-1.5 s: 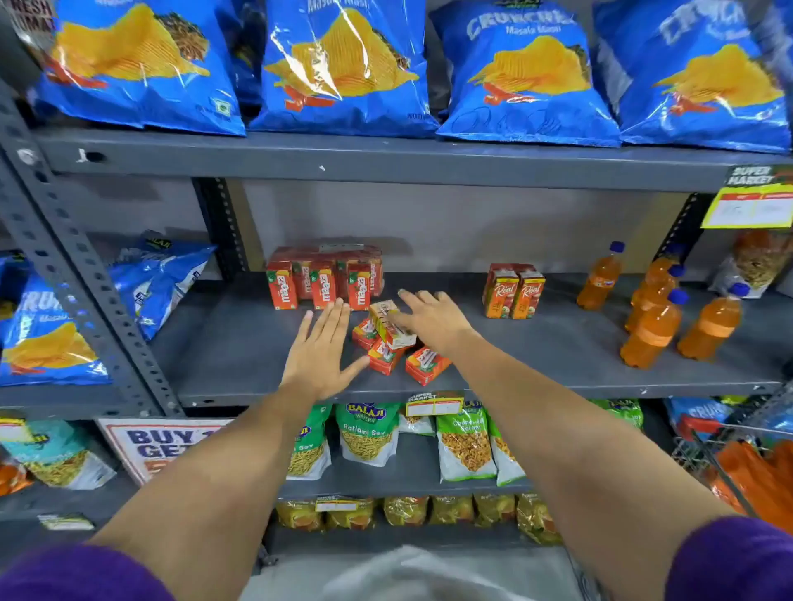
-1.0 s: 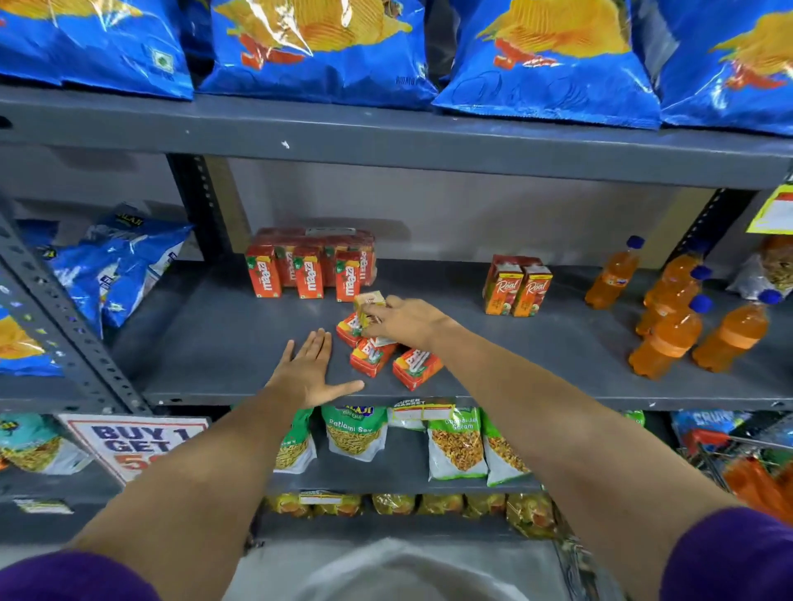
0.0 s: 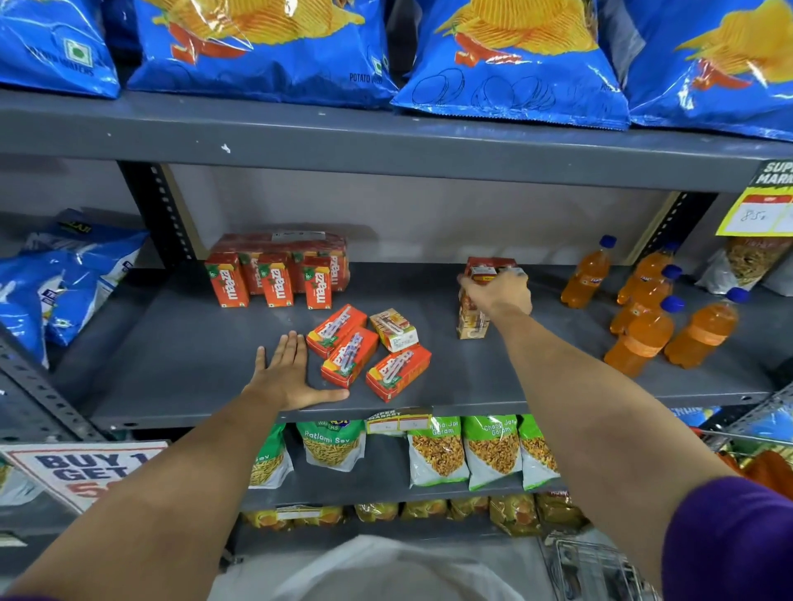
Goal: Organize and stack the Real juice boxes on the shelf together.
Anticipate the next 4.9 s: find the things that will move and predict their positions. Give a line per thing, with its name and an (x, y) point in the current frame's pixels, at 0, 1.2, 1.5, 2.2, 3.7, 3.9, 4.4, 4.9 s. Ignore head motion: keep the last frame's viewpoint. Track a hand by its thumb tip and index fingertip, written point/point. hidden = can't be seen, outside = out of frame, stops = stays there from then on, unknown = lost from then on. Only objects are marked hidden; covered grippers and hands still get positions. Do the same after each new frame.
orange Real juice box: (393, 330) (393, 330) (393, 330) (419, 321) (528, 321) (526, 321) (525, 315) (521, 310)
right hand: (460, 279)/(492, 286) (478, 304)/(470, 285) (401, 320)/(427, 336) (435, 301)/(435, 304) (524, 292)/(529, 283) (520, 293)/(525, 295) (522, 303)/(522, 283) (523, 306)/(513, 286)

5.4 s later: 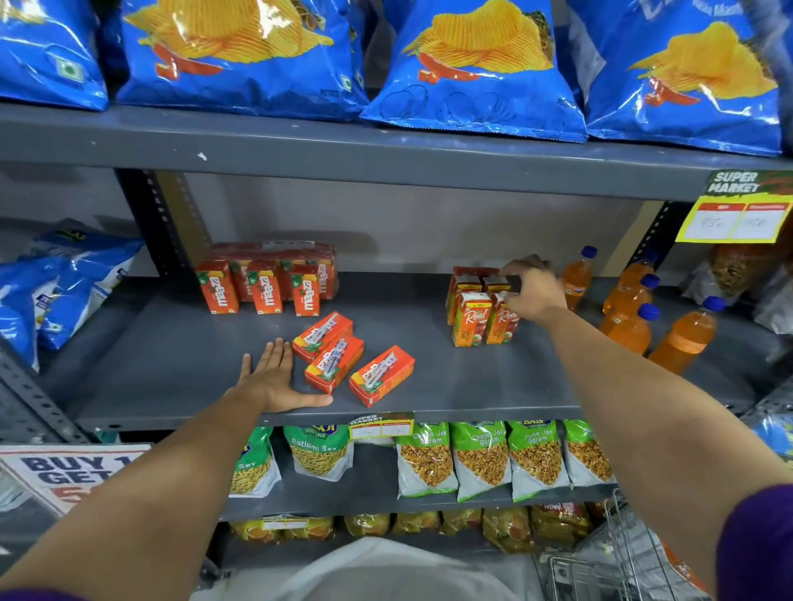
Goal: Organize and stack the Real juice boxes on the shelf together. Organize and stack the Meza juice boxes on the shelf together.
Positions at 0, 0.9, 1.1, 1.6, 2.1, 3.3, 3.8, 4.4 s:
red Maaza juice box: (333, 362) (332, 365) (315, 367) (228, 315) (206, 310) stops
red Maaza juice box: (321, 336) (321, 336) (321, 336) (321, 336) (321, 336) (321, 336) (313, 342) (273, 328)
left hand: (331, 399)/(287, 341) (223, 390)/(199, 344) (201, 382)/(178, 338) (186, 368)/(161, 328) (187, 367)/(162, 327) (187, 369)/(162, 327) (192, 371)/(172, 329) (192, 370)/(173, 328)
right hand: (508, 298)/(499, 278) (345, 373)/(324, 351) (322, 379)/(319, 354) (212, 319)/(241, 312) (177, 309)/(235, 283) (195, 313)/(206, 289) (298, 352)/(291, 334) (254, 331)/(267, 317)

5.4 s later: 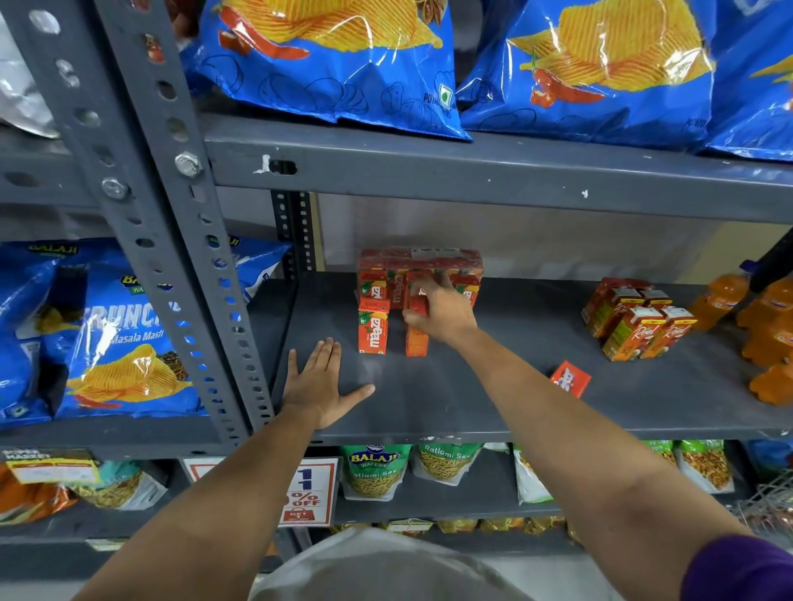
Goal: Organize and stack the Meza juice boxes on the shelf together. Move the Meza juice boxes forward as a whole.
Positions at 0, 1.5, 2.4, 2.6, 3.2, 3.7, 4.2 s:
red Maaza juice box: (569, 382) (573, 401) (497, 326) (491, 328) (490, 327) (480, 325) (473, 325)
left hand: (372, 384)/(334, 339) (390, 390)/(350, 352) (391, 390)/(350, 352) (391, 391)/(350, 351) (391, 391)/(350, 351) (386, 390)/(348, 350) (372, 348)/(352, 324)
right hand: (407, 314)/(414, 296) (574, 416)/(539, 397) (461, 323)/(493, 319) (456, 323)/(487, 307) (467, 324)/(483, 301) (472, 327)/(469, 299) (472, 339)/(472, 323)

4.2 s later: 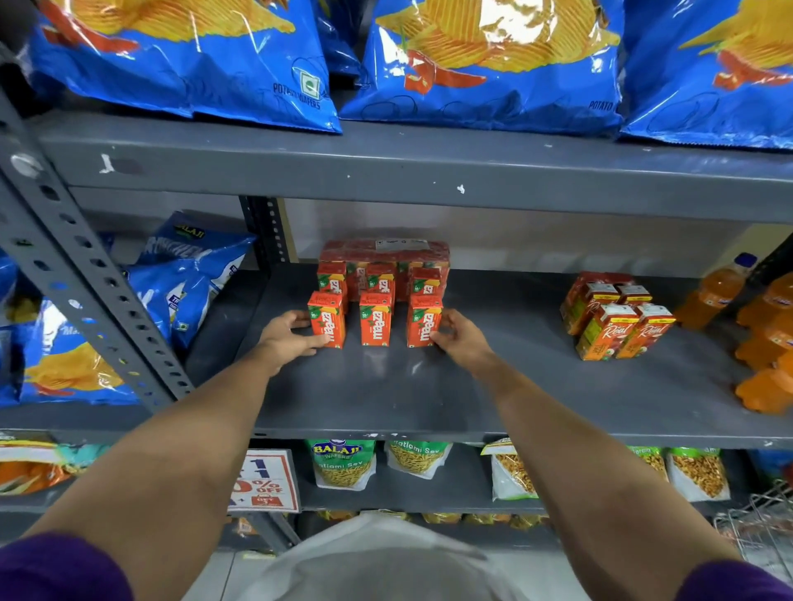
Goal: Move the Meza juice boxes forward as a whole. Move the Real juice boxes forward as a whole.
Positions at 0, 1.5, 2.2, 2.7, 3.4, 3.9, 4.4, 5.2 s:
orange Real juice box: (607, 332) (607, 332) (607, 332) (607, 332) (607, 332) (607, 332) (607, 332) (615, 357)
orange Real juice box: (644, 331) (644, 331) (644, 331) (644, 331) (644, 331) (644, 331) (644, 331) (648, 357)
red Maaza juice box: (327, 320) (348, 369) (351, 392) (352, 393) stops
red Maaza juice box: (375, 318) (384, 372) (390, 394) stops
red Maaza juice box: (424, 321) (420, 369) (427, 392) (427, 393) (428, 400) stops
left hand: (327, 342)/(312, 317) (371, 404)/(363, 378) (376, 428)/(364, 399) (376, 426)/(365, 398) (354, 439)/(315, 422) (511, 465)/(481, 464) (585, 395)/(556, 379) (607, 384)/(585, 367)
right hand: (431, 335)/(435, 318) (395, 400)/(401, 371) (398, 425)/(417, 377) (398, 425)/(417, 378) (437, 441)/(447, 392) (567, 415)/(563, 417) (642, 387)/(654, 378) (630, 386)/(633, 370)

